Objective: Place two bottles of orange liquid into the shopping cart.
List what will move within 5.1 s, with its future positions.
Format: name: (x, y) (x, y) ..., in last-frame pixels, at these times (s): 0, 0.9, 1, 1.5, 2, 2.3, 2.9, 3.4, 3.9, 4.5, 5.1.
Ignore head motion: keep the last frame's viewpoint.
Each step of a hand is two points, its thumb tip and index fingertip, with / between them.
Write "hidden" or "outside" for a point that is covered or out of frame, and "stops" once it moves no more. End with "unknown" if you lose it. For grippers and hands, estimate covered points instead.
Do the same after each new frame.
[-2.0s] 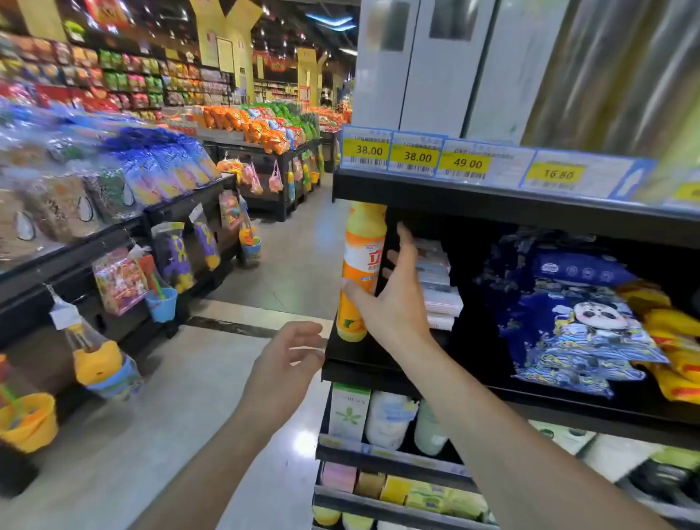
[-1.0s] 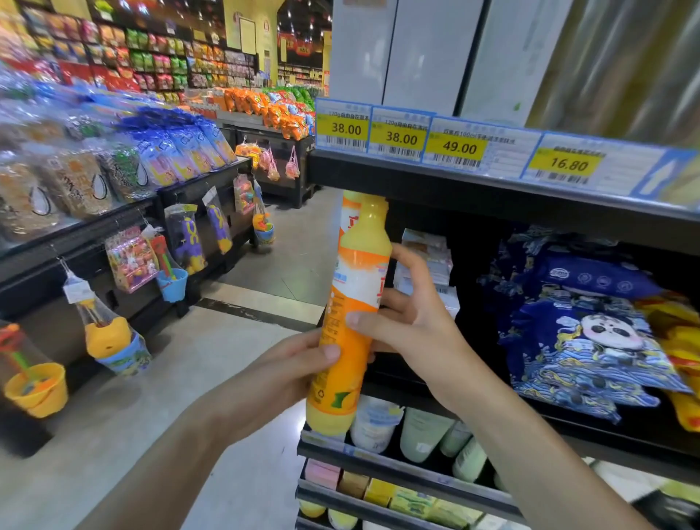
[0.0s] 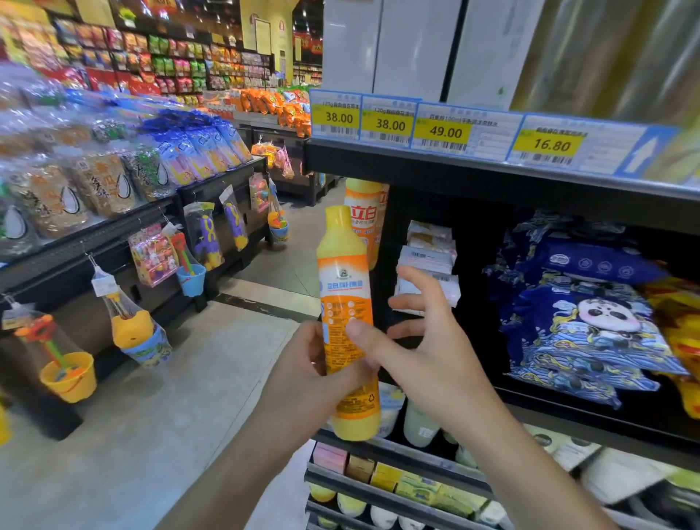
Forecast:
yellow dish soap bottle with orange label: (348, 323) (383, 333) (384, 331) (399, 336) (391, 329) (392, 332) (483, 285) stops
yellow dish soap bottle with orange label: (361, 221) (361, 221) (361, 221) (361, 221) (361, 221) (361, 221) (361, 221) (361, 221) (361, 221) (357, 231) (357, 299)
left hand: (372, 357)/(351, 329) (403, 382)/(382, 339) (402, 385)/(395, 348) (399, 389)/(400, 355) (413, 393)/(388, 340) (418, 394)/(386, 334) (350, 346)/(351, 317) (344, 348)/(347, 321) (329, 351)/(332, 321) (331, 348)/(330, 318) (372, 352)/(368, 313)
right hand: (349, 325)/(399, 257) (371, 314)/(389, 271) (374, 319)/(388, 276) (408, 327)/(398, 288) (387, 361)/(409, 289) (368, 355)/(396, 310) (460, 295)/(492, 269) (451, 300)/(505, 262) (342, 268)/(384, 227) (340, 241)/(380, 208) (320, 308)/(368, 255)

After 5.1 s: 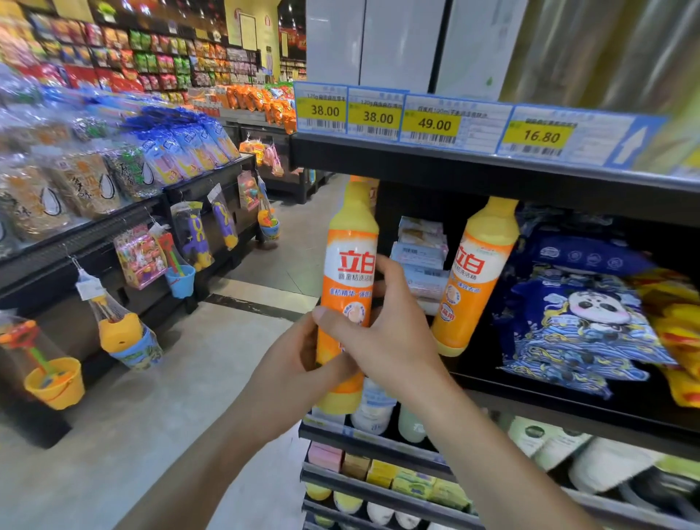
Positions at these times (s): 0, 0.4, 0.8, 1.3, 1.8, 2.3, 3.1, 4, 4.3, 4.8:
yellow dish soap bottle with orange label: (348, 297) (364, 327) (364, 339) (356, 345) (364, 343) (359, 333) (370, 334) (376, 343) (384, 339) (385, 345)
left hand: (365, 351)/(359, 311) (378, 389)/(364, 334) (378, 397)/(381, 357) (360, 386)/(371, 365) (377, 388)/(371, 347) (381, 389)/(357, 339) (371, 375)/(383, 358) (402, 394)/(369, 350) (396, 383)/(376, 334) (403, 389)/(388, 342)
right hand: (310, 307)/(358, 252) (332, 324)/(394, 253) (323, 353)/(388, 262) (334, 351)/(382, 261) (349, 348)/(388, 267) (324, 347)/(374, 292) (371, 315)/(363, 294) (349, 341)/(394, 292) (376, 337)/(382, 298) (420, 336)/(422, 299)

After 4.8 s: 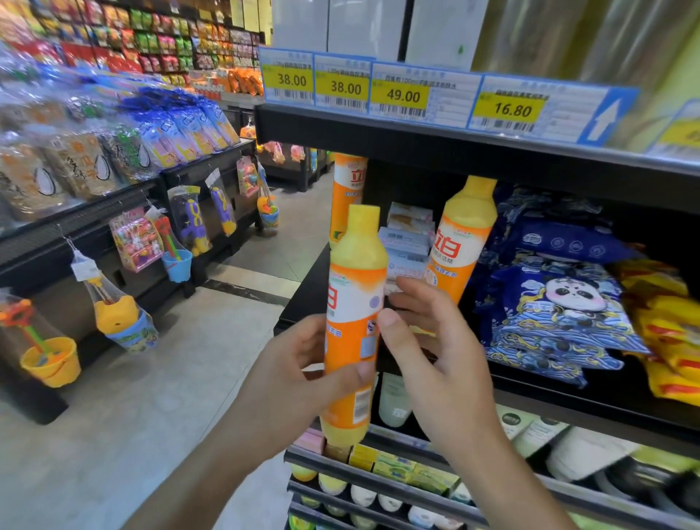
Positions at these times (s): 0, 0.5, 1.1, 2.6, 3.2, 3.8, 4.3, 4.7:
yellow dish soap bottle with orange label: (456, 252) (452, 255) (435, 310) hidden hidden outside outside outside
yellow dish soap bottle with orange label: (353, 326) (336, 296) (337, 286) hidden hidden outside outside outside
left hand: (368, 370)/(359, 323) (349, 332)/(342, 293) (338, 310)/(358, 286) unknown
right hand: (385, 316)/(391, 280) (399, 284)/(473, 259) (412, 299)/(442, 298) unknown

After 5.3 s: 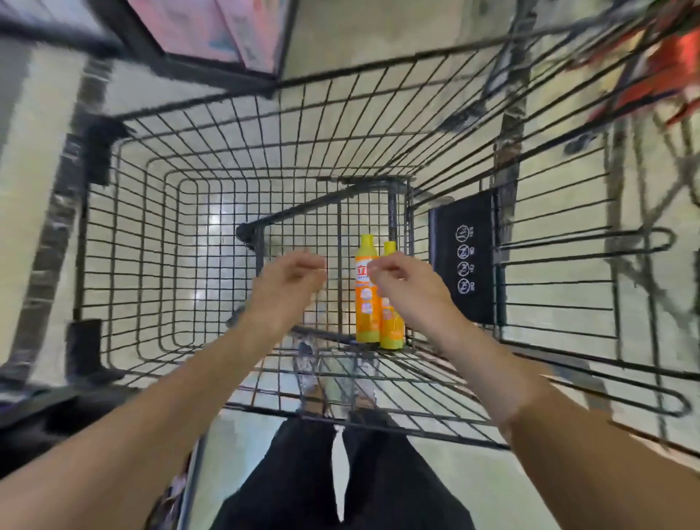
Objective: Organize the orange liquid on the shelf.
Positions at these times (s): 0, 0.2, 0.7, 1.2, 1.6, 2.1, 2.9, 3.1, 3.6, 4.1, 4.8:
left hand: (324, 270)/(326, 261) (223, 306)/(226, 295) unknown
right hand: (374, 267)/(369, 266) (340, 277)/(334, 273) unknown

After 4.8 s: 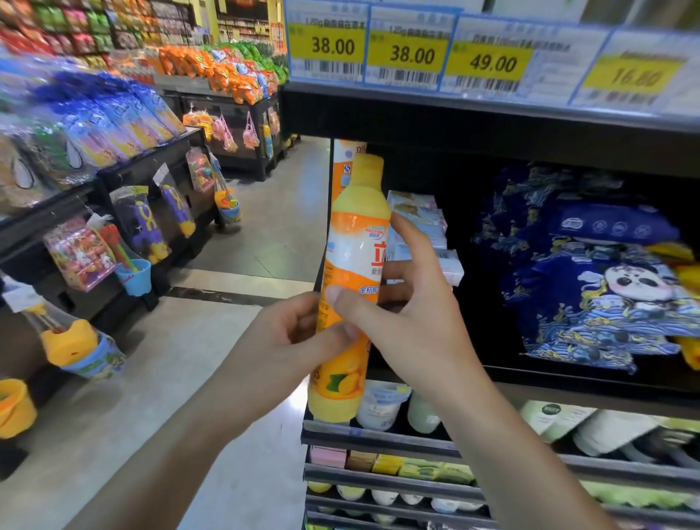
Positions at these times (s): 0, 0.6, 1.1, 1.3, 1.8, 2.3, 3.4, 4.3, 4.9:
yellow dish soap bottle with orange label: (350, 290) (347, 294) (345, 304) (349, 301) (348, 299) (341, 295) (353, 300) (356, 300) (359, 301)
left hand: (360, 322)/(364, 301) (362, 335)/(338, 304) (362, 345)/(360, 310) (344, 336)/(359, 317) (346, 343)/(357, 317) (356, 344)/(334, 295) (350, 329)/(360, 308) (374, 346)/(356, 307) (376, 347)/(360, 310)
right hand: (330, 288)/(389, 204) (310, 296)/(376, 251) (326, 297)/(346, 263) (340, 296)/(347, 269) (356, 288)/(342, 272) (312, 288)/(362, 238) (351, 289)/(345, 260) (335, 281)/(362, 256) (352, 292)/(359, 259)

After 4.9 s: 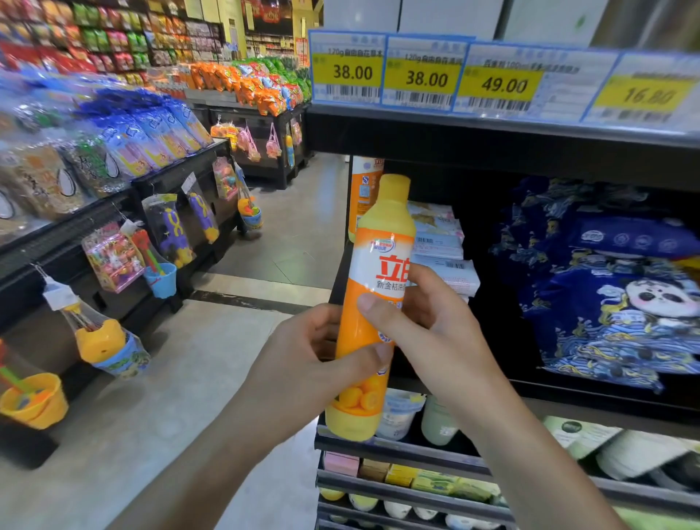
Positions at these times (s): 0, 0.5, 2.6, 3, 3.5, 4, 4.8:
yellow dish soap bottle with orange label: (373, 308) (494, 286) (514, 265) stops
yellow dish soap bottle with orange label: (364, 189) (364, 189) (359, 208) (356, 234) (343, 299) (354, 313) (356, 300)
left hand: (389, 353)/(375, 317) (384, 328)/(372, 282) (348, 370)/(351, 309) (322, 323)/(329, 299) (350, 335)/(364, 320) (371, 354)/(347, 314) (351, 341)/(361, 325)
right hand: (366, 299)/(374, 267) (470, 282)/(498, 254) (353, 189)/(361, 196) (339, 215)/(362, 217) (323, 294)/(341, 278) (330, 304)/(392, 238) (345, 304)/(385, 234)

